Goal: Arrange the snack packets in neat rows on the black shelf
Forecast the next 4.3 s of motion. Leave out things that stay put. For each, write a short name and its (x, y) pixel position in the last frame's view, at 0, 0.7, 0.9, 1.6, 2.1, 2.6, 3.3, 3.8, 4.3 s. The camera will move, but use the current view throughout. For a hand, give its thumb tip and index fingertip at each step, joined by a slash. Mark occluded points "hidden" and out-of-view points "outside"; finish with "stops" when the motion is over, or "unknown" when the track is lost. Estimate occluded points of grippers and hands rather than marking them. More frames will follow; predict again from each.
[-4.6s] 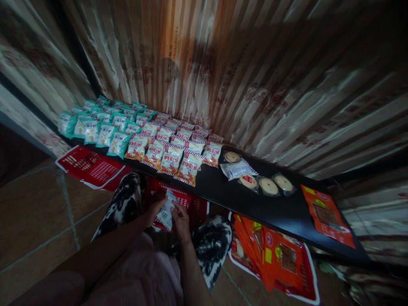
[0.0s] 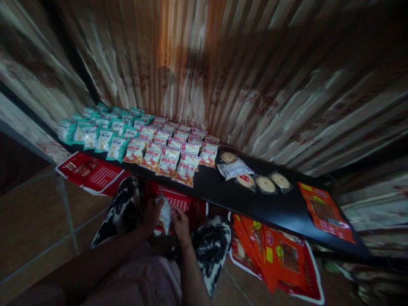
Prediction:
white and orange snack packet with striped edges: (164, 214) (169, 208) (170, 207) (166, 208) (169, 208) (186, 205) (201, 194) (208, 188) (211, 182)
left hand: (162, 201)/(159, 203) (170, 201)/(163, 196) (168, 202)/(163, 195) (164, 204)/(159, 201) (169, 205)/(165, 206) (183, 207)/(179, 198) (197, 198)/(195, 192) (201, 193)/(199, 186) (203, 193)/(202, 182)
right hand: (172, 212)/(170, 208) (165, 216)/(169, 202) (167, 213)/(169, 203) (170, 213)/(169, 203) (174, 214)/(170, 208) (191, 211)/(186, 208) (205, 203)/(200, 201) (211, 196)/(207, 196) (214, 190)/(211, 192)

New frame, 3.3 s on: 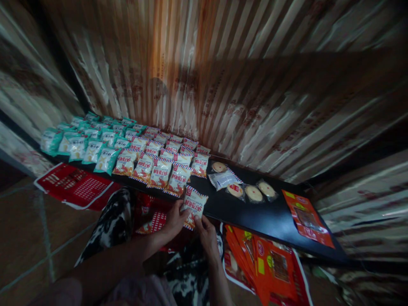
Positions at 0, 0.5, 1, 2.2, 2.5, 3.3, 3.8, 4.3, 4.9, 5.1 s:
white and orange snack packet with striped edges: (193, 207) (199, 200) (202, 194) (207, 178) (205, 177) (202, 174) stops
left hand: (189, 211)/(186, 204) (192, 205)/(191, 198) (195, 205)/(194, 194) (201, 199)/(197, 182) (199, 197)/(197, 180) (198, 198)/(196, 182) (197, 199)/(200, 183) stops
right hand: (196, 217)/(192, 213) (202, 209)/(198, 208) (205, 202)/(202, 203) (210, 185)/(207, 186) (208, 184)/(205, 185) (205, 180)/(202, 179) (205, 181)/(208, 175) stops

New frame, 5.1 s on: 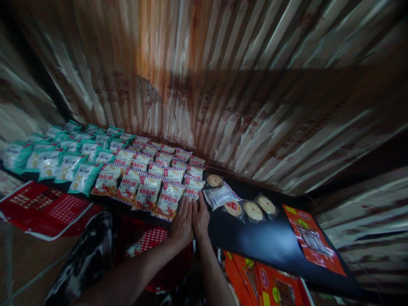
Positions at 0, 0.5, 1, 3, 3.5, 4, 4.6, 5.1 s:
white and orange snack packet with striped edges: (134, 249) (134, 249) (134, 249) hidden hidden (146, 242) (140, 254) (138, 256)
left hand: (192, 219)/(192, 202) (192, 223)/(198, 209) (192, 243)/(198, 227) unknown
right hand: (195, 201)/(200, 192) (201, 209)/(201, 201) (208, 214)/(206, 205) unknown

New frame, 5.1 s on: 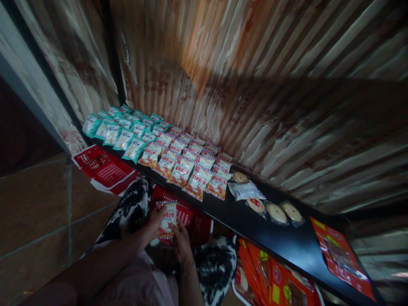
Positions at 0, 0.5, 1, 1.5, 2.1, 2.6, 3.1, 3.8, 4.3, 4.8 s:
left hand: (167, 203)/(166, 209) (163, 200)/(164, 207) (161, 199)/(164, 207) (161, 200)/(164, 212) (163, 202)/(164, 208) (164, 203)/(166, 209) (171, 205)/(169, 207) (169, 203)/(168, 208) (168, 205)/(170, 208) (172, 207)/(175, 210)
right hand: (172, 224)/(176, 214) (172, 225)/(173, 216) (170, 225)/(173, 214) (171, 225)/(172, 214) (171, 225)/(175, 213) (173, 227)/(177, 215) (175, 235)/(169, 216) (171, 239)/(162, 220) (177, 225)/(179, 215) (180, 222)/(179, 215)

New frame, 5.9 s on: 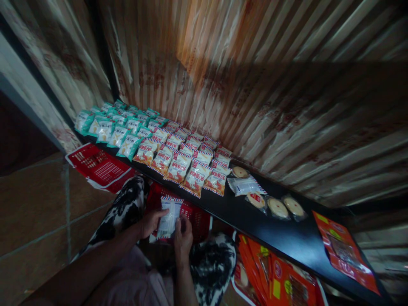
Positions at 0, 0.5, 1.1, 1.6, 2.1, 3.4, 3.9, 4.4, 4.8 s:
white and orange snack packet with striped edges: (168, 217) (167, 221) (170, 221) (173, 218) (176, 220) (216, 206) (221, 202) (225, 196) (224, 191)
left hand: (169, 211)/(174, 214) (170, 214)/(171, 217) (169, 211)/(169, 213) (168, 214)/(165, 213) (172, 215)/(176, 216) (213, 214)/(211, 204) (212, 212)/(211, 197) (211, 213)/(212, 198) (209, 210)/(211, 195)
right hand: (179, 220)/(181, 216) (179, 221)/(177, 219) (176, 220)/(177, 214) (172, 221)/(173, 215) (178, 224)/(175, 219) (221, 217)/(219, 207) (226, 211)/(222, 205) (230, 203)/(227, 199) (228, 199)/(225, 194)

